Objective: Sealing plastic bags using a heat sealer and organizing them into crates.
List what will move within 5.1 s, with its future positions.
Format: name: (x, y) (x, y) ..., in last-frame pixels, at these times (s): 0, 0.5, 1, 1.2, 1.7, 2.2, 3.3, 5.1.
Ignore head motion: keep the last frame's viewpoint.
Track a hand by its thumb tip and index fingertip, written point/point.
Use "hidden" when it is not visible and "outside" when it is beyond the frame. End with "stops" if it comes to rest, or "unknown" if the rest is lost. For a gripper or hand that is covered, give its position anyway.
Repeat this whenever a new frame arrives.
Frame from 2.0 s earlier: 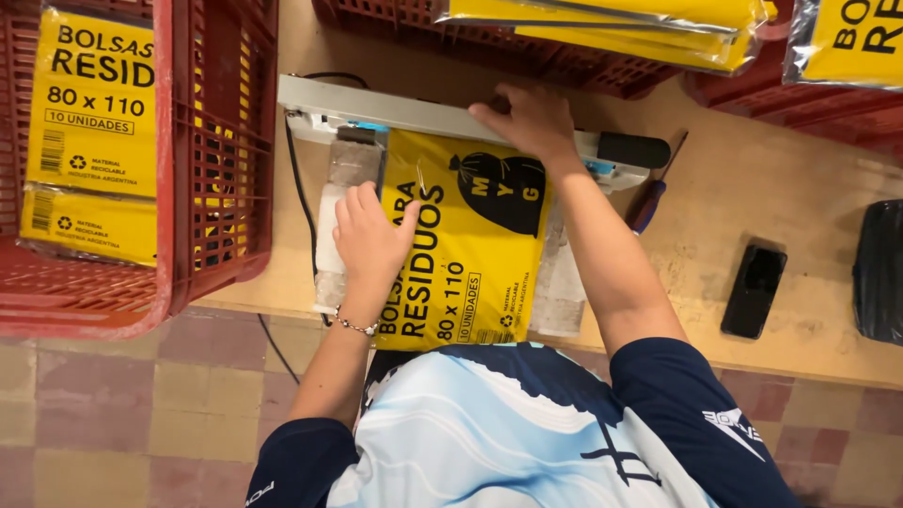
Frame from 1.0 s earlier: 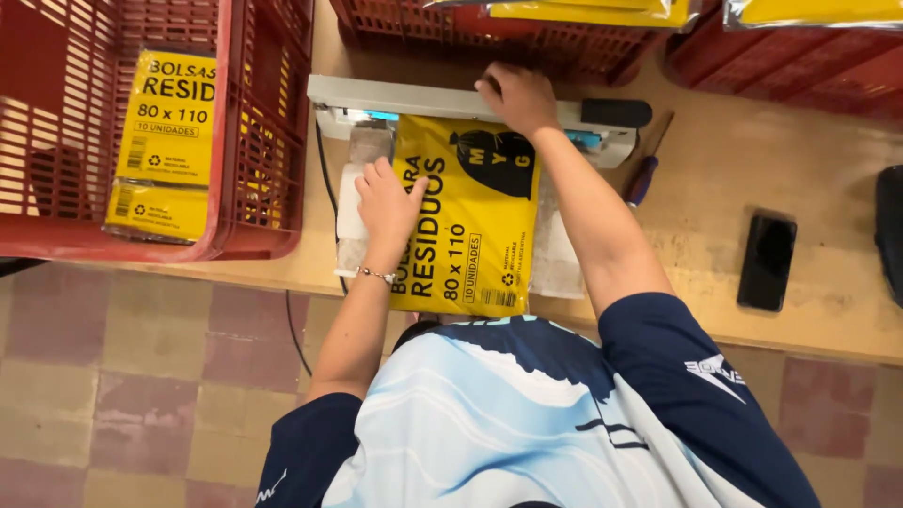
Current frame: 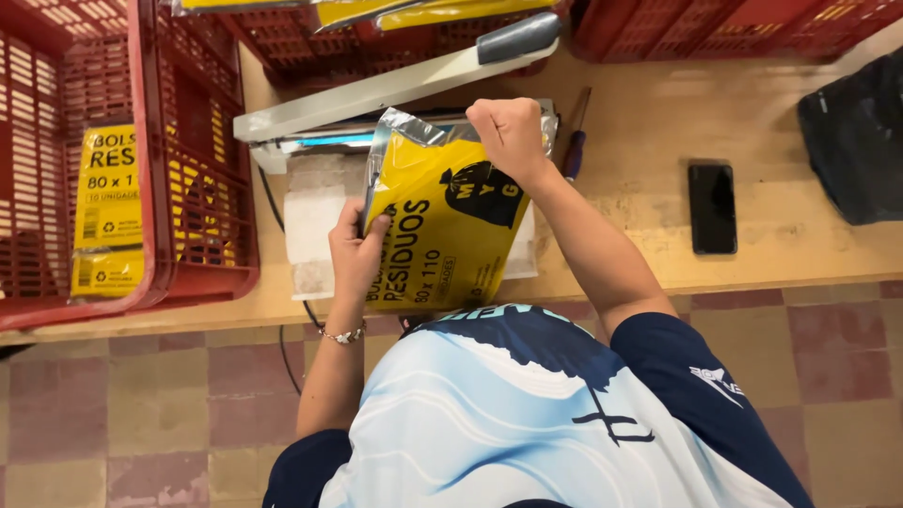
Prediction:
yellow pack of garbage bags: (449, 212) (505, 205) (631, 60) outside outside outside stops
yellow pack of garbage bags: (120, 186) (120, 186) (120, 186) (120, 186) (120, 186) (120, 186) (158, 191) (344, 211)
left hand: (383, 216)/(378, 216) (443, 209)/(438, 203) (602, 55)/outside (554, 81)/outside (343, 220)/(333, 197) (105, 193)/(113, 184) (198, 104)/(214, 98) (241, 214)/(235, 169)
right hand: (471, 101)/(497, 139) (635, 125)/(643, 120) (642, 161)/(653, 157) outside outside (548, 157)/(539, 165) (453, 275)/(451, 272) (417, 209)/(422, 181)

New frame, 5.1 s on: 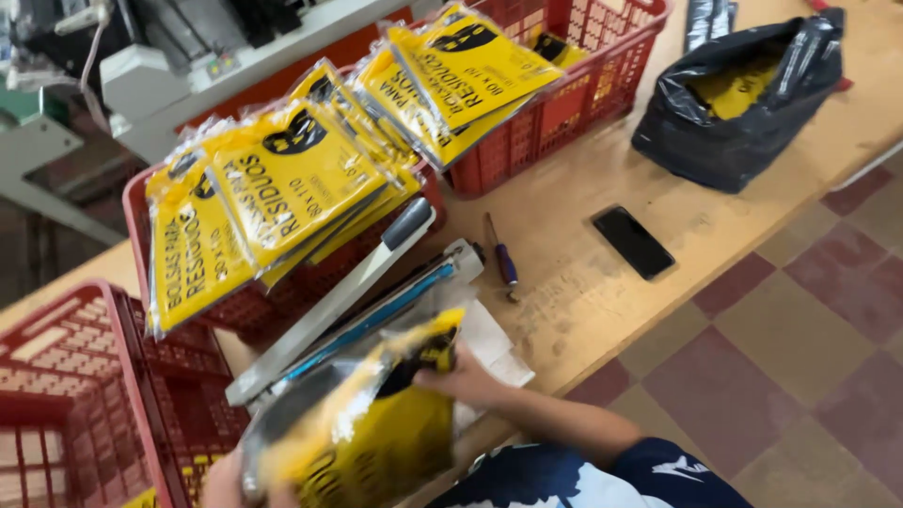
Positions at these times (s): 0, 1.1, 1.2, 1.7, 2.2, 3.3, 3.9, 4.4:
yellow pack of garbage bags: (360, 416) (406, 390) (408, 388) (405, 385) (405, 385) (390, 381) stops
grey heat sealer arm with black handle: (334, 303) (334, 303) (334, 303) (334, 303) (334, 303) (355, 314) stops
left hand: (277, 470)/(260, 433) (307, 378)/(310, 372) (306, 363)/(309, 371) (315, 385)/(306, 379) (308, 372)/(309, 367) (334, 387)/(312, 396) (322, 398)/(327, 413) (358, 392)/(328, 401)
right hand: (417, 379)/(410, 354) (418, 276)/(412, 281) (409, 291)/(407, 285) (421, 289)/(422, 286) (416, 283)/(405, 281) (351, 291)/(387, 290) stops

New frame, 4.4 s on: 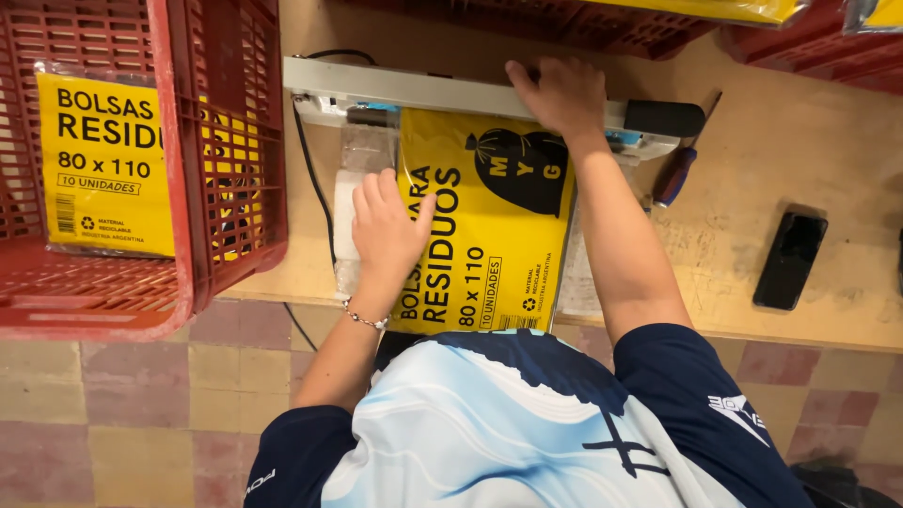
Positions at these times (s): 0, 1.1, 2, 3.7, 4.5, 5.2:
yellow pack of garbage bags: (480, 223) (479, 211) (531, 228) hidden hidden hidden
yellow pack of garbage bags: (124, 165) (124, 165) (124, 165) (124, 165) (162, 163) outside
grey heat sealer arm with black handle: (494, 99) (529, 79) stops
left hand: (432, 197)/(392, 177) (432, 206)/(419, 210) (481, 201)/(483, 209) (156, 118)/(160, 107) (206, 113)/(215, 93) outside
right hand: (512, 63)/(537, 95) (575, 172)/(562, 166) (596, 284)/(610, 273) unknown

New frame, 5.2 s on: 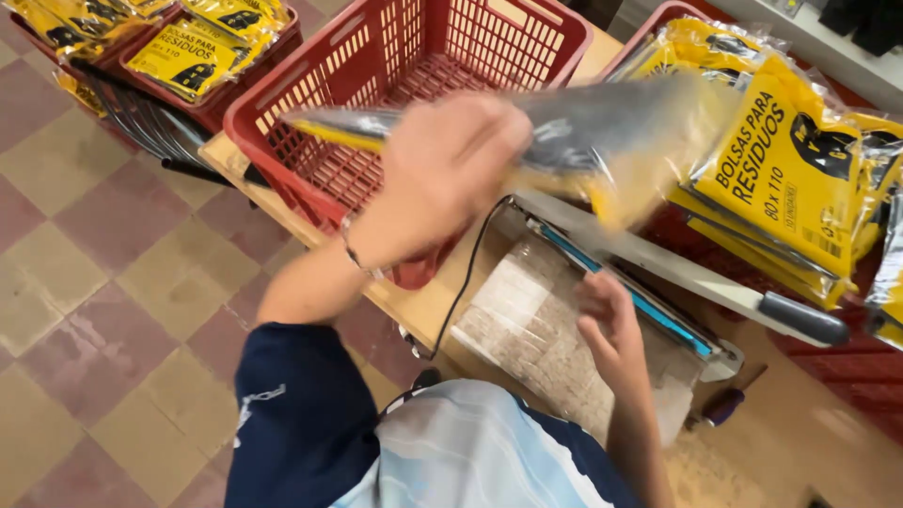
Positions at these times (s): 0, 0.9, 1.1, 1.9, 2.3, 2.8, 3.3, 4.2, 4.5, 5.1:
yellow pack of garbage bags: (543, 141) (577, 348) (585, 347) (589, 337) (590, 336) (588, 339) (583, 339) (591, 334) stops
grey heat sealer arm with black handle: (674, 272) (674, 272) (674, 272) (674, 272) (674, 272) (627, 264) (613, 266) (617, 269) (619, 270) (629, 268)
left hand: (526, 124)/(514, 142) (562, 254)/(560, 261) (569, 240)/(564, 246) (563, 244)/(555, 246) (566, 241)/(555, 242) (568, 240)/(555, 242) (557, 285)/(542, 262) (568, 286)/(543, 268) (572, 293)/(545, 267) (574, 302)/(549, 266)
right hand: (586, 317)/(594, 283) (679, 331)/(673, 327) (669, 334)/(677, 332) (680, 316)/(674, 307) (720, 286)/(709, 286) (654, 251)/(660, 287) (655, 267)/(649, 279) (659, 270)/(656, 286) (659, 271)/(657, 288) (668, 265)/(659, 266)

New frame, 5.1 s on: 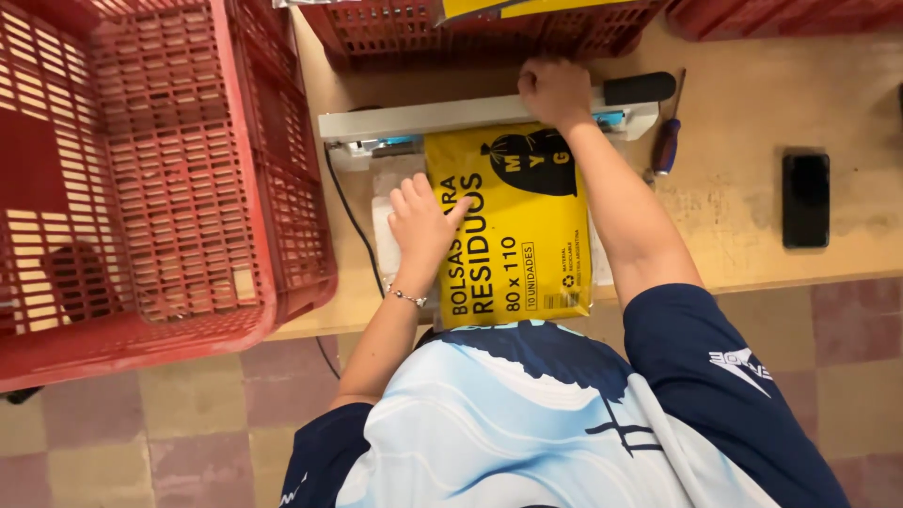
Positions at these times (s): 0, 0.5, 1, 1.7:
yellow pack of garbage bags: (511, 226) (514, 224) (545, 220) (727, 207)
grey heat sealer arm with black handle: (497, 110) (536, 86) stops
left hand: (472, 200)/(422, 188) (468, 207)/(427, 183) (507, 231)/(497, 209) (699, 202)/(697, 210)
right hand: (528, 77)/(522, 81) (563, 172)/(581, 148) (592, 230)/(603, 193) (738, 202)/(741, 185)

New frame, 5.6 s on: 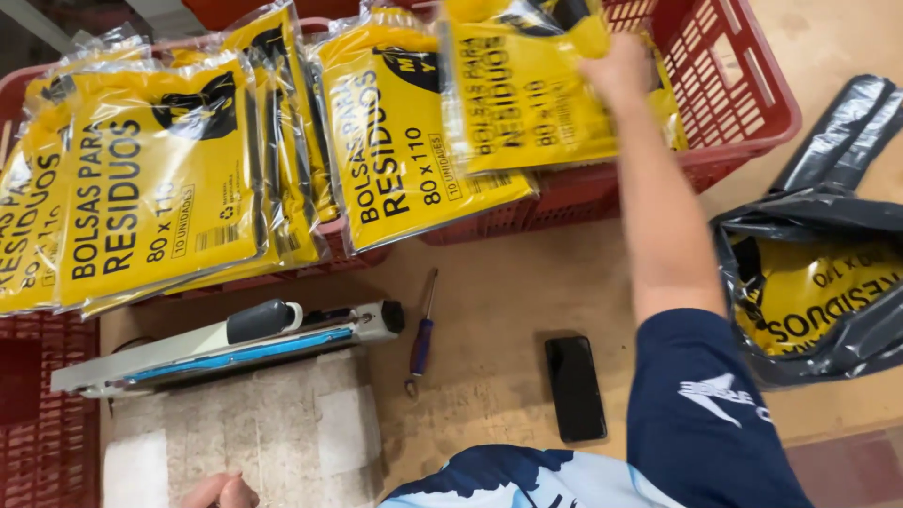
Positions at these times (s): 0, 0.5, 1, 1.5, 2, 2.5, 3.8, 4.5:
yellow pack of garbage bags: (406, 134) (406, 134) (406, 134) (418, 136) (619, 65) (546, 172) hidden hidden
yellow pack of garbage bags: (529, 85) (510, 78) (510, 78) (510, 78) hidden hidden hidden hidden
red plastic crate: (42, 409) (42, 409) (42, 409) (42, 409) (42, 409) (42, 409) (88, 296) outside
right hand: (578, 65)/(598, 57) (552, 80)/(552, 87) (499, 122)/(510, 133) (451, 149)/(485, 103) (695, 43)/(697, 13) (592, 204)/(595, 205) outside outside

